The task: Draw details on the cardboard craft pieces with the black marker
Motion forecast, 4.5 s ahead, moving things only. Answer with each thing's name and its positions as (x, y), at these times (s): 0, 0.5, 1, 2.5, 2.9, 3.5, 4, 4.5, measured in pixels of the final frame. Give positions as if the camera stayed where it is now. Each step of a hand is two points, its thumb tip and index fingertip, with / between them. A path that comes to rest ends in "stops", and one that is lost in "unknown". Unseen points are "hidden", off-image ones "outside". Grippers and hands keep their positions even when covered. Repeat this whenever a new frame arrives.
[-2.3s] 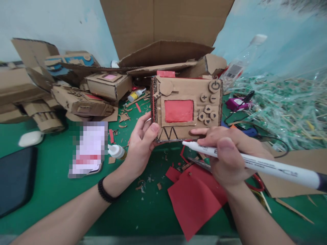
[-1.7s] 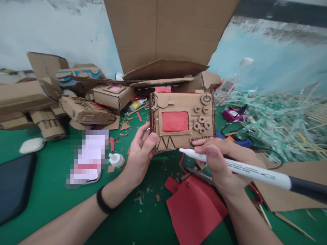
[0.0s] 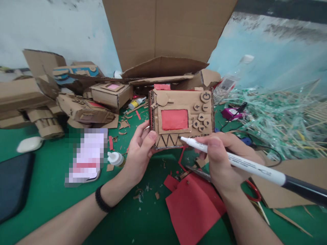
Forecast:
white marker with black cap: (256, 169) (256, 169) (255, 170) (259, 171) (262, 171) (264, 170) (264, 168) (271, 170)
right hand: (206, 138)/(195, 143) (205, 139)/(195, 144) (202, 141)/(193, 147) (207, 138)/(198, 142) (211, 138)/(198, 143) (217, 138)/(200, 144) (218, 139)/(202, 147) (241, 140)/(222, 137)

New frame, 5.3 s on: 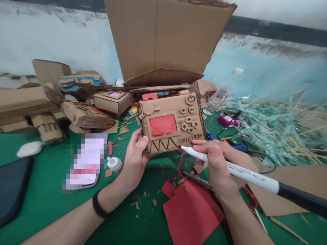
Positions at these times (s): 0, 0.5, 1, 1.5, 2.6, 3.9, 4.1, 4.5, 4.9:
white marker with black cap: (255, 179) (253, 177) (252, 176) (251, 175) (252, 174) (256, 166) stops
right hand: (205, 145)/(194, 150) (201, 147)/(191, 151) (206, 142)/(194, 146) (206, 140)/(194, 142) (209, 139)/(195, 144) (204, 140)/(198, 148) stops

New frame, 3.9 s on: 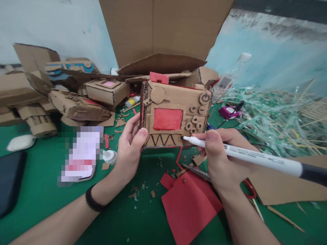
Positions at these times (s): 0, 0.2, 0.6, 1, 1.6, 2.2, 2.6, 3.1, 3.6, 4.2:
white marker with black cap: (263, 159) (261, 159) (260, 157) (262, 157) (260, 150) (266, 163) (262, 162) (257, 161) (259, 149) (257, 149)
right hand: (206, 131)/(198, 140) (205, 130)/(198, 138) (205, 129)/(197, 138) (205, 129)/(198, 138) (207, 125)/(197, 138) (210, 130)/(198, 139) (202, 131)/(194, 138) (198, 130)/(191, 138) (208, 122)/(196, 134) (204, 123)/(194, 134)

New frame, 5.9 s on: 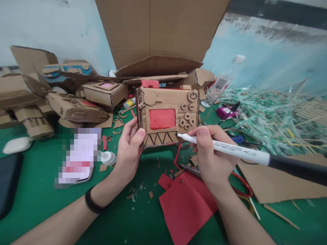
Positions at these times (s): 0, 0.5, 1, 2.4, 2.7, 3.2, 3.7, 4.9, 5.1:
white marker with black cap: (249, 154) (249, 158) (249, 161) (249, 169) (248, 168) (244, 167) (244, 164) (243, 159) (245, 160)
right hand: (197, 128)/(188, 136) (196, 130)/(187, 137) (196, 132)/(187, 139) (194, 136)/(186, 143) (194, 136)/(186, 142) (190, 135)/(184, 143) (192, 133)/(184, 140) (196, 131)/(186, 138) (195, 131)/(185, 139)

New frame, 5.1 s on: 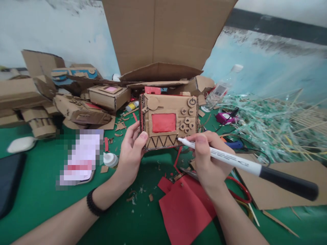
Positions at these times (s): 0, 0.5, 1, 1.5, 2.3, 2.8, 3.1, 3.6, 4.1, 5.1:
white marker with black cap: (243, 164) (239, 163) (240, 162) (238, 160) (243, 172) (253, 179) (250, 181) (248, 181) (248, 179) (250, 178)
right hand: (196, 136)/(186, 143) (193, 137)/(185, 145) (196, 135)/(186, 142) (195, 135)/(186, 140) (211, 140)/(208, 129) (204, 147)/(199, 147) (194, 143)/(192, 148) (192, 142)/(191, 149) (193, 142)/(191, 148) (195, 141)/(192, 148)

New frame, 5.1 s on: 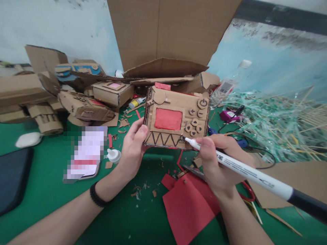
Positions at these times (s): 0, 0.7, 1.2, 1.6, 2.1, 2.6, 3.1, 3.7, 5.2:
white marker with black cap: (258, 177) (261, 178) (260, 179) (260, 179) (262, 176) (263, 177) (262, 177) (265, 177) (265, 172)
right hand: (200, 139)/(196, 146) (209, 144)/(201, 153) (206, 143)/(200, 154) (206, 143)/(200, 154) (205, 144)/(203, 159) (207, 144)/(204, 159) (207, 145)/(204, 160) (212, 143)/(204, 154) (208, 138)/(198, 145)

